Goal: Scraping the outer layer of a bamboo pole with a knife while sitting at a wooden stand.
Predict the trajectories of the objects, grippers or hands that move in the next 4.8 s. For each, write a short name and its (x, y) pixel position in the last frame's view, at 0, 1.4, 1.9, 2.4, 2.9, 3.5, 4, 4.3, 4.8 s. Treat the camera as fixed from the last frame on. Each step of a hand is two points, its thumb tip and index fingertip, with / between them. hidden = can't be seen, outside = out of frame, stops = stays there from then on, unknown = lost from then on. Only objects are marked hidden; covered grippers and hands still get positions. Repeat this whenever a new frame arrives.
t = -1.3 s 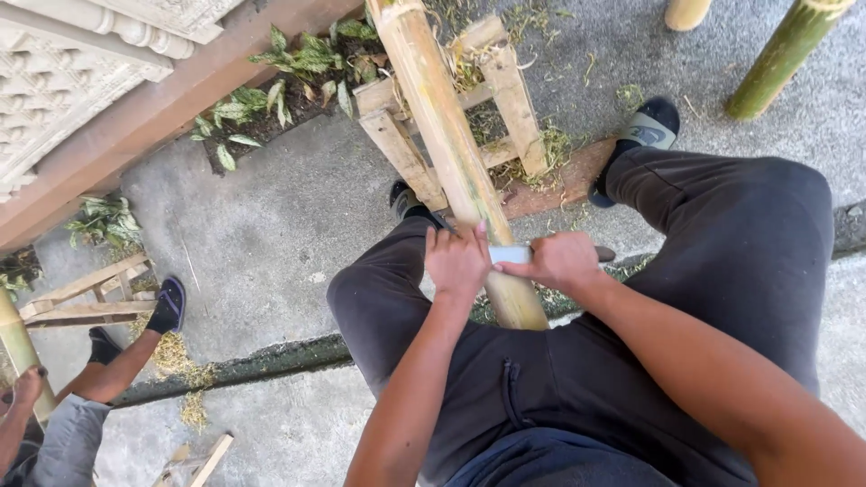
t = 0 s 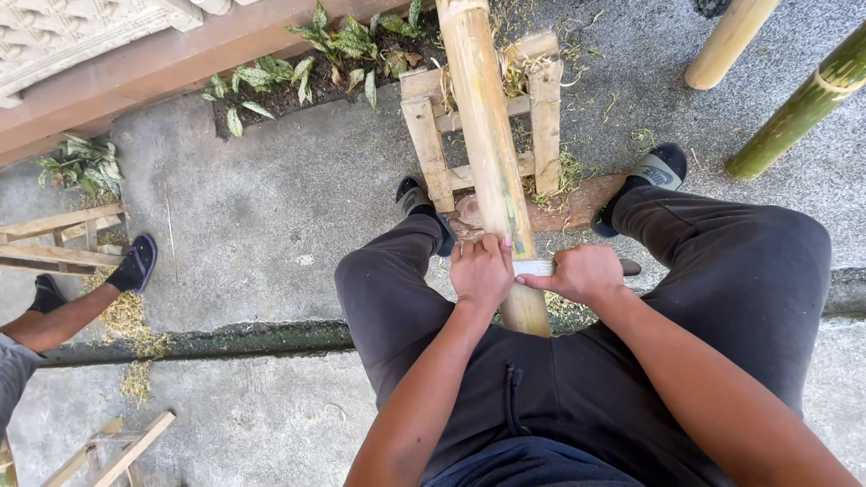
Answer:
left hand: (507, 239)/(492, 245) (505, 241)/(484, 222) (504, 238)/(486, 225) (503, 238)/(486, 227) (504, 239)/(486, 228) (505, 240)/(486, 233) stops

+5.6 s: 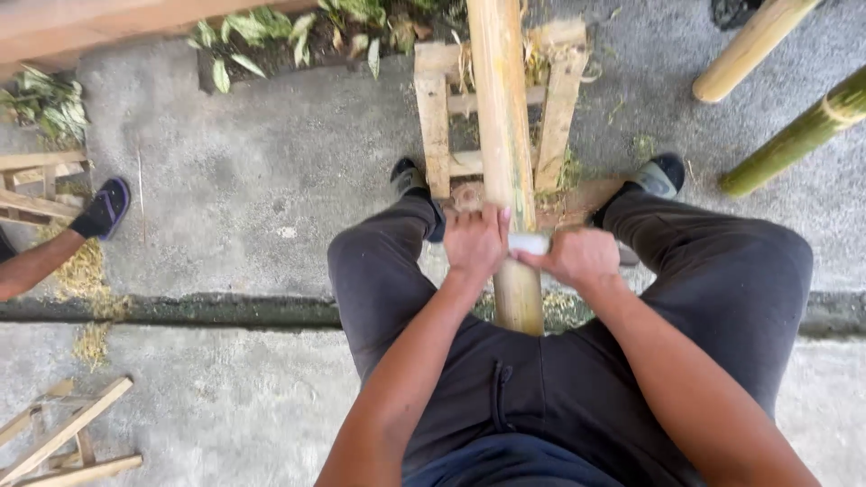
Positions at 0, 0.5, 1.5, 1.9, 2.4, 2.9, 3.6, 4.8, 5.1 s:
left hand: (505, 215)/(490, 224) (503, 221)/(487, 220) (501, 220)/(478, 207) (501, 220)/(477, 208) (500, 222)/(477, 213) (501, 204)/(479, 207) (500, 212)/(476, 205) (498, 204)/(482, 214) (498, 204)/(481, 213)

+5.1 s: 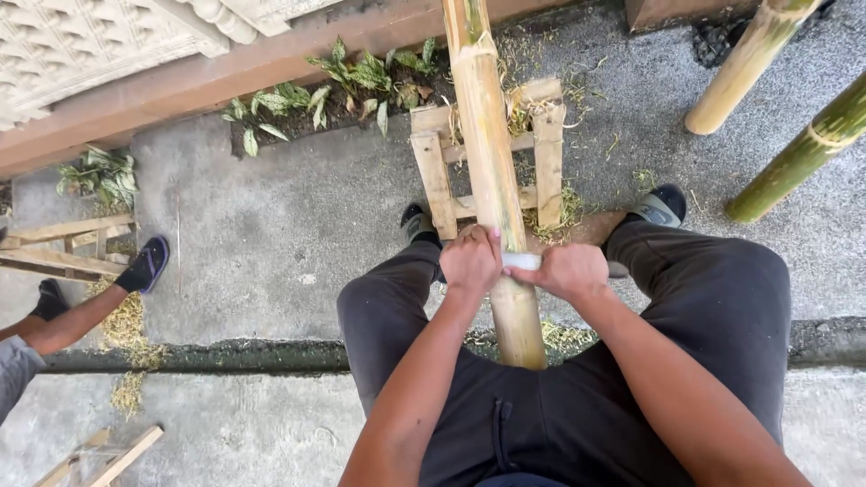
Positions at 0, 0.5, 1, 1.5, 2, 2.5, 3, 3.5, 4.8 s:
knife with a dark handle: (532, 261) (527, 246) (526, 243) (522, 229) (521, 223) (522, 220) (522, 216) (516, 182) (490, 48)
left hand: (494, 225)/(479, 234) (490, 216)/(470, 203) (490, 215)/(471, 199) (490, 207)/(478, 210) (487, 193)/(476, 201) (487, 191)/(477, 198) (489, 189)/(477, 197) (481, 155)/(470, 179) (448, 16)/(439, 29)
right hand: (507, 271)/(556, 275) (503, 260)/(555, 261) (502, 258)/(552, 259) (502, 249)/(550, 251) (498, 238)/(552, 241) (497, 236)/(552, 239) (496, 232)/(551, 235) (490, 196)/(544, 202) (467, 61)/(524, 61)

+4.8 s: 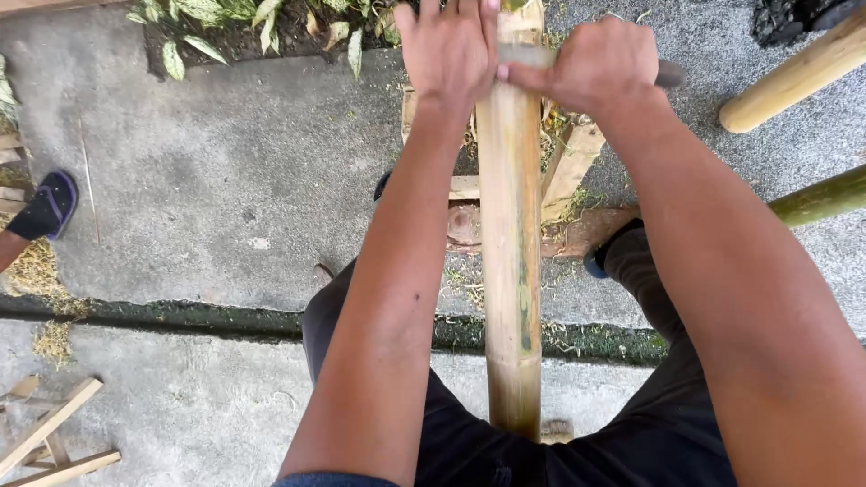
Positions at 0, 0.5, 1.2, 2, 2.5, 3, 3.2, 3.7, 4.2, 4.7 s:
knife with a dark handle: (539, 57) (580, 92) (606, 301) (566, 246) (561, 229) (560, 101) (739, 103) (662, 302) (580, 400) (574, 399)
long scraped bamboo pole: (511, 203) (511, 203) (511, 203) (511, 203) (511, 203) (511, 203) (511, 203) (511, 203) (529, 245) (538, 265)
left hand: outside/(466, 12) (507, 108)/(473, 59) (533, 414)/(529, 395) (518, 197)/(507, 184) (517, 171)/(498, 139) (520, 46)/(488, 7) (563, 149)/(526, 90) (558, 460)/(557, 446) (540, 375)/(532, 358) (538, 367)/(517, 338)
right hand: (505, 76)/(580, 79) (572, 133)/(620, 179) (605, 344)/(634, 353) (541, 269)/(607, 264) (535, 244)/(602, 248) (563, 117)/(609, 155) (746, 117)/(690, 190) (668, 339)/(654, 360) (560, 415)/(606, 398) (553, 415)/(600, 404)

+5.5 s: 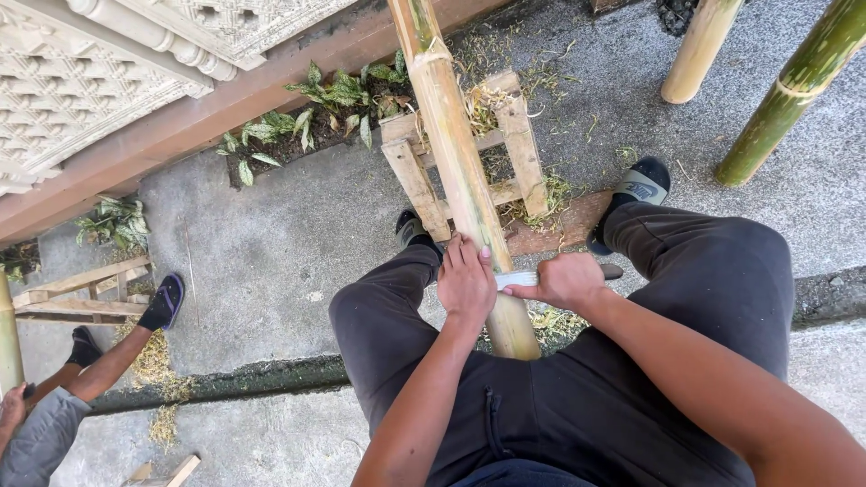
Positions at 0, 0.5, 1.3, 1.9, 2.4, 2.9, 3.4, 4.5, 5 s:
knife with a dark handle: (525, 279) (522, 267) (509, 238) (506, 232) (501, 217) (496, 191) (490, 168) (476, 113) (472, 91)
left hand: (484, 249)/(469, 238) (480, 242)/(468, 240) (468, 214)/(459, 215) (468, 207)/(453, 188) (467, 188)/(457, 190) (460, 167)/(450, 159) (451, 141)/(443, 134) (435, 84)/(426, 75) unknown
right hand: (507, 292)/(556, 290) (503, 283)/(553, 279) (490, 258)/(538, 249) (489, 249)/(536, 243) (481, 230)/(524, 224) (477, 208)/(529, 204) (469, 185)/(523, 180) (459, 128)/(512, 120) (455, 106)/(502, 89)

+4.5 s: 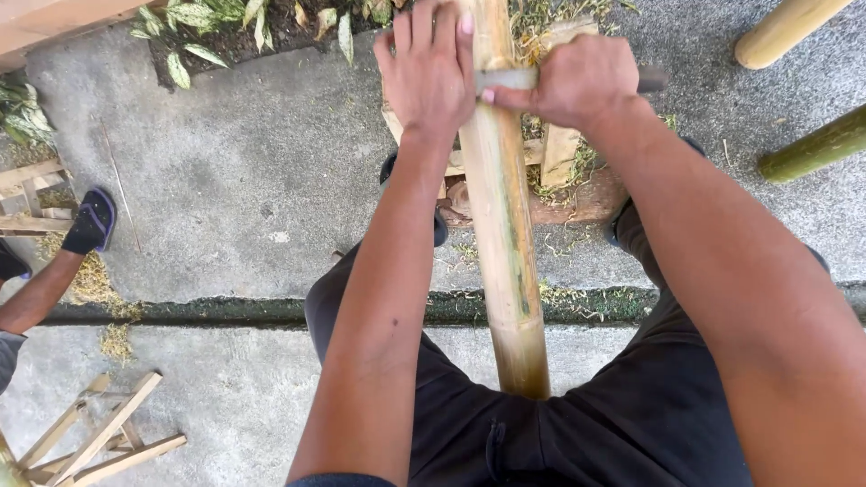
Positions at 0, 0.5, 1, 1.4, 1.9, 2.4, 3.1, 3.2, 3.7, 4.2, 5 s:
knife with a dark handle: (521, 80) (517, 38) outside (683, 158) (577, 318) (573, 345) (569, 337) (570, 333) (567, 312) (565, 284) (563, 281)
long scraped bamboo pole: (497, 189) (497, 189) (497, 189) (525, 196) (538, 272) (522, 208) stops
right hand: (492, 102)/(569, 91) (490, 63)/(562, 39) (503, 13)/(557, 21) (633, 188)/(668, 214) (574, 347)/(622, 331) (554, 365)/(606, 350) (548, 352)/(597, 340) (548, 348)/(595, 333) (544, 331)/(596, 317) (540, 302)/(594, 290) (537, 301)/(597, 290)

